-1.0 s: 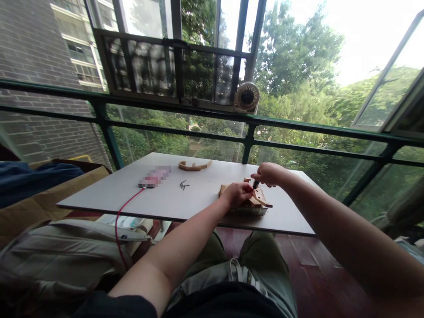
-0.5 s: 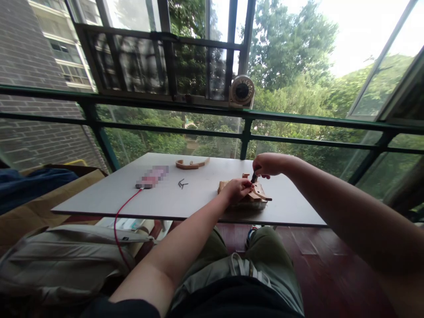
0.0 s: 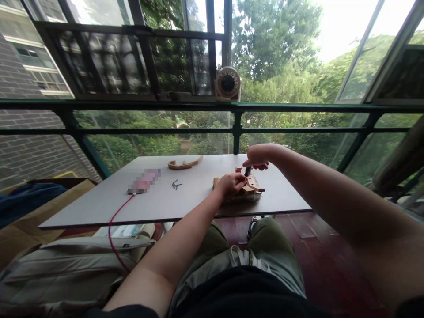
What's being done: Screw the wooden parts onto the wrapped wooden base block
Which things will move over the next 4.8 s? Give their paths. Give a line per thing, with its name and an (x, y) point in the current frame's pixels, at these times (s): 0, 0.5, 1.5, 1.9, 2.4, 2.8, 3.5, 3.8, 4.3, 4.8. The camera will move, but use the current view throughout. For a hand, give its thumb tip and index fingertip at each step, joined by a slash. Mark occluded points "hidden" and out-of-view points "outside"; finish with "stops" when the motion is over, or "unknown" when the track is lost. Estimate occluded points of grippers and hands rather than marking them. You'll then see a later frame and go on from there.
left hand: (247, 182)/(247, 183) (245, 181)/(247, 183) (243, 181)/(246, 183) (246, 181)/(246, 183) (245, 182)/(247, 180) (245, 182)/(246, 180) (246, 182)/(245, 181) (245, 181)/(244, 181) (243, 180)/(245, 181) (237, 178)/(242, 179)
right hand: (243, 168)/(257, 170) (249, 168)/(242, 165) (240, 168)/(247, 166) (243, 174)/(253, 174) unknown

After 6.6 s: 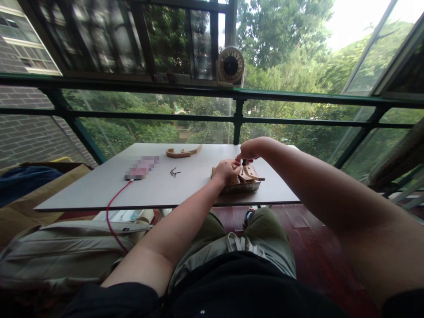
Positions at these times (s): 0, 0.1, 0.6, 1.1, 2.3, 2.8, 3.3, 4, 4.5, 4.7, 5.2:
left hand: (241, 168)/(241, 167) (239, 166)/(240, 166) (246, 170)/(242, 170) (245, 170)/(244, 170) (246, 170)/(244, 169) (245, 170)/(245, 169) (245, 171)/(246, 174) (244, 170)/(246, 173) (237, 166)/(242, 168) (236, 166)/(241, 167) (241, 172)/(242, 170)

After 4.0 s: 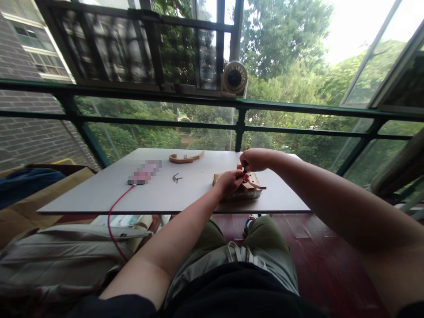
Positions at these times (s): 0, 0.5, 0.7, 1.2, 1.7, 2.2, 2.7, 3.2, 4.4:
left hand: (246, 177)/(248, 181) (240, 173)/(244, 175) (238, 174)/(243, 174) (243, 179)/(244, 178) (247, 180)/(243, 177) (247, 179)/(245, 173) (244, 179)/(246, 178) (239, 178)/(244, 179) (240, 178)/(244, 179)

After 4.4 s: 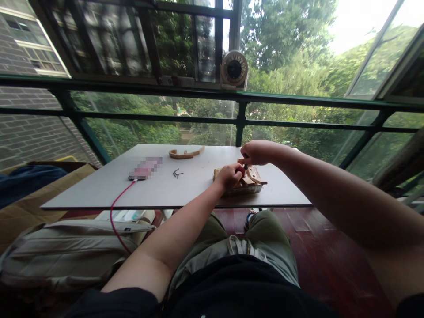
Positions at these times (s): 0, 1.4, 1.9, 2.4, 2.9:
right hand: (242, 162)/(249, 161) (249, 160)/(259, 165) (244, 153)/(259, 161) (252, 158)/(248, 157) (241, 158)/(256, 163)

